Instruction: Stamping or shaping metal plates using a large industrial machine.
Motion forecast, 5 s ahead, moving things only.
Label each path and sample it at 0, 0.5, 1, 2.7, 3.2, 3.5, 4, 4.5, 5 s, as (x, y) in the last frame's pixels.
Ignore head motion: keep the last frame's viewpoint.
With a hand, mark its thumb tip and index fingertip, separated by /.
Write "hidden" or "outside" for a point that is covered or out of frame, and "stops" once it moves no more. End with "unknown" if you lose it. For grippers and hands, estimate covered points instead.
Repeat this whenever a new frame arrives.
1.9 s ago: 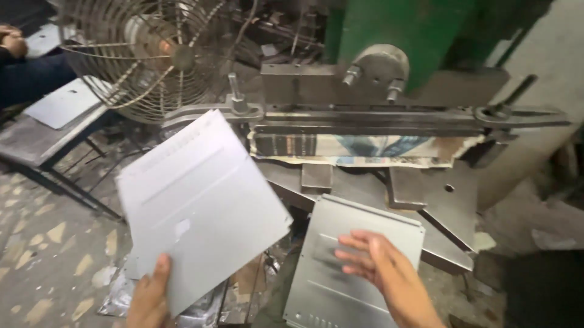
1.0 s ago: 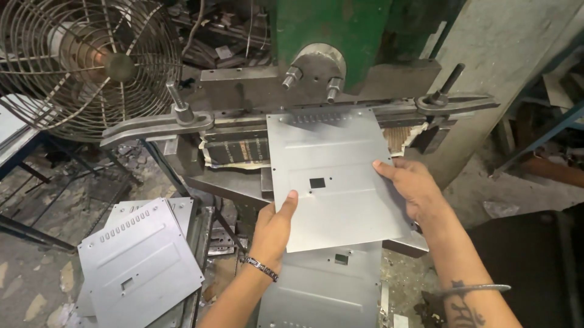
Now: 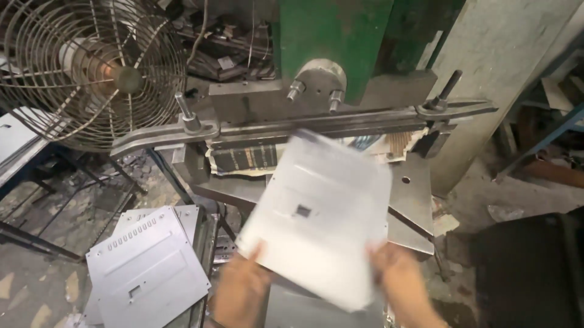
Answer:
grey metal plate with vent slots: (321, 217) (295, 216) (320, 199) (336, 232) (327, 282) stops
grey metal plate with vent slots: (148, 273) (148, 273) (148, 273) (148, 273) (216, 238) (255, 217) (317, 185) (339, 180) (339, 186)
left hand: (255, 245)/(262, 245) (242, 169)/(239, 180) (278, 187)/(254, 181) (265, 220)/(265, 215) unknown
right hand: (370, 242)/(374, 238) (373, 248)/(427, 215) (370, 198)/(362, 203) (397, 235)/(396, 233) (421, 264)/(413, 263) (390, 264)/(380, 262) (372, 195)/(364, 197) (386, 189)/(377, 192) (392, 194)/(387, 194)

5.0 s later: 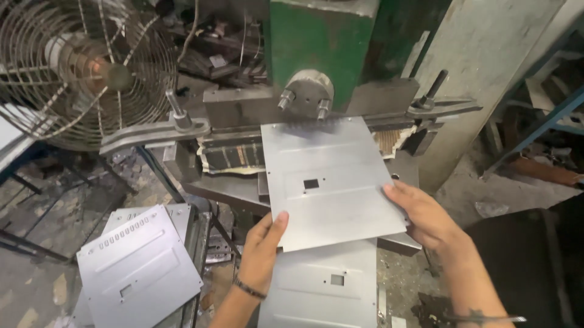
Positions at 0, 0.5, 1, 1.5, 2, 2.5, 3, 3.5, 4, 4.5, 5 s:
grey metal plate with vent slots: (330, 180) (287, 211) (324, 215) (328, 173) (329, 170) (328, 172) (337, 233) (332, 291) stops
grey metal plate with vent slots: (139, 272) (139, 272) (139, 272) (139, 272) (139, 272) (139, 272) (139, 272) (133, 272) (131, 272) (329, 177) (333, 176)
left hand: (281, 214)/(293, 212) (211, 199)/(221, 191) (270, 200)/(274, 191) (279, 159)/(289, 160) (280, 157)/(290, 159) (279, 157)/(287, 157) (252, 197)/(251, 193) unknown
right hand: (383, 188)/(379, 188) (369, 247)/(407, 202) (364, 206)/(361, 201) (365, 166)/(366, 167) (366, 164)/(365, 167) (366, 162)/(365, 165) (411, 217)/(407, 216) (426, 250)/(416, 254) (365, 249)/(355, 254) (378, 173)/(374, 180) (378, 174)/(376, 180)

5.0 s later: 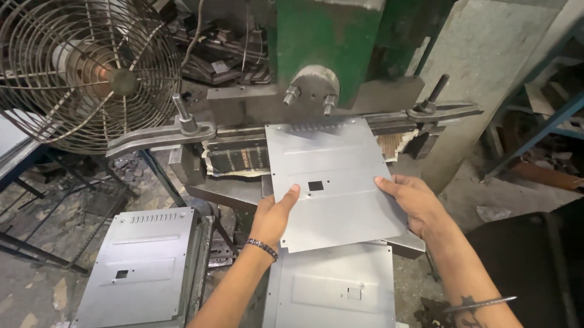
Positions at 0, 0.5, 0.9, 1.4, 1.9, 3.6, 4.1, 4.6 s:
grey metal plate with vent slots: (334, 180) (318, 203) (317, 218) (328, 195) (335, 183) (331, 289) stops
grey metal plate with vent slots: (137, 268) (137, 268) (137, 268) (137, 268) (137, 268) (137, 268) (128, 272) (117, 277)
left hand: (296, 187)/(303, 199) (267, 250)/(268, 235) (238, 180)/(245, 173) (283, 189)/(290, 192) (290, 173)/(298, 180) (82, 223)/(74, 238) unknown
right hand: (377, 180)/(375, 186) (378, 242)/(377, 242) (348, 238)/(366, 196) (370, 195)/(370, 193) (368, 173)/(367, 180) (414, 279)/(410, 278) unknown

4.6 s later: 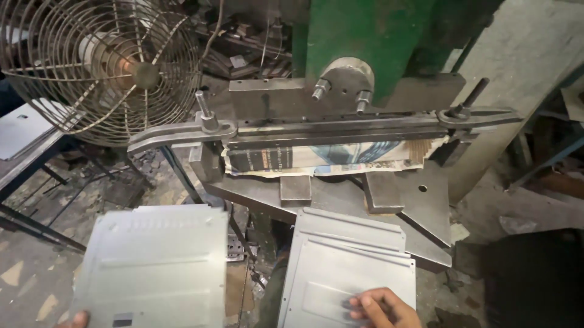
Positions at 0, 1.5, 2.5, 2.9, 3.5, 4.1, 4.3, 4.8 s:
grey metal plate with vent slots: (151, 287) (364, 182) (355, 198) (358, 185) (359, 187) (347, 267) (353, 303) (350, 285)
left hand: (107, 321)/(106, 294) (310, 182)/(315, 191) (301, 197)/(308, 196) (306, 178)/(310, 183) (304, 182)/(309, 183) (273, 254)/(267, 241) (296, 272)/(298, 269) (309, 245)/(302, 254)
right hand: (368, 294)/(367, 299) (409, 181)/(400, 185) (402, 194)/(396, 199) (403, 179)/(399, 184) (400, 182)/(397, 185) (422, 278)/(429, 274) (388, 305)/(390, 300) (400, 273)/(390, 283)

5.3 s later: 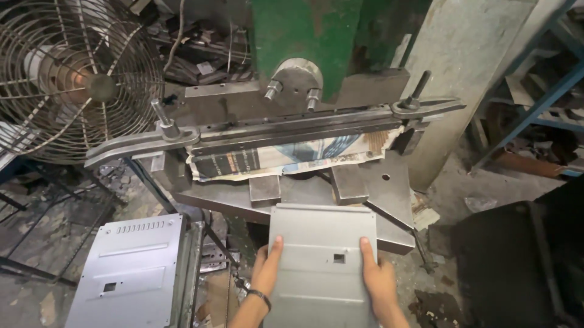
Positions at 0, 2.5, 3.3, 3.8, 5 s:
grey metal plate with vent slots: (127, 278) (176, 255) (321, 179) (321, 178) (317, 182)
left hand: (277, 241)/(273, 245) (124, 305)/(131, 282) (273, 189)/(285, 198) (273, 189)/(285, 197) (271, 183)/(268, 188)
right hand: (365, 243)/(366, 258) (373, 242)/(358, 245) (367, 177)/(363, 185) (367, 177)/(362, 183) (364, 173)/(361, 178)

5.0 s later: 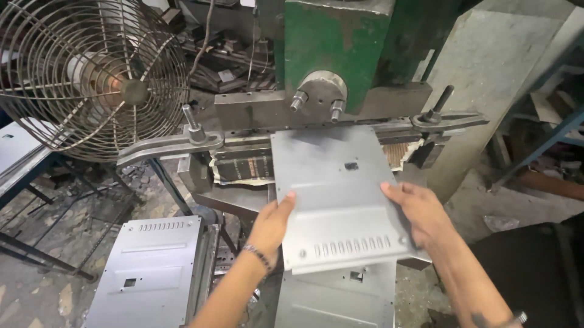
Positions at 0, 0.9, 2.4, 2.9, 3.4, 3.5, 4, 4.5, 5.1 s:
grey metal plate with vent slots: (339, 195) (339, 190) (336, 284) stops
grey metal plate with vent slots: (146, 275) (146, 275) (146, 275) (139, 289) (133, 301) (202, 271) (337, 191) stops
left hand: (291, 193)/(287, 197) (293, 185)/(303, 193) (189, 220)/(194, 217) unknown

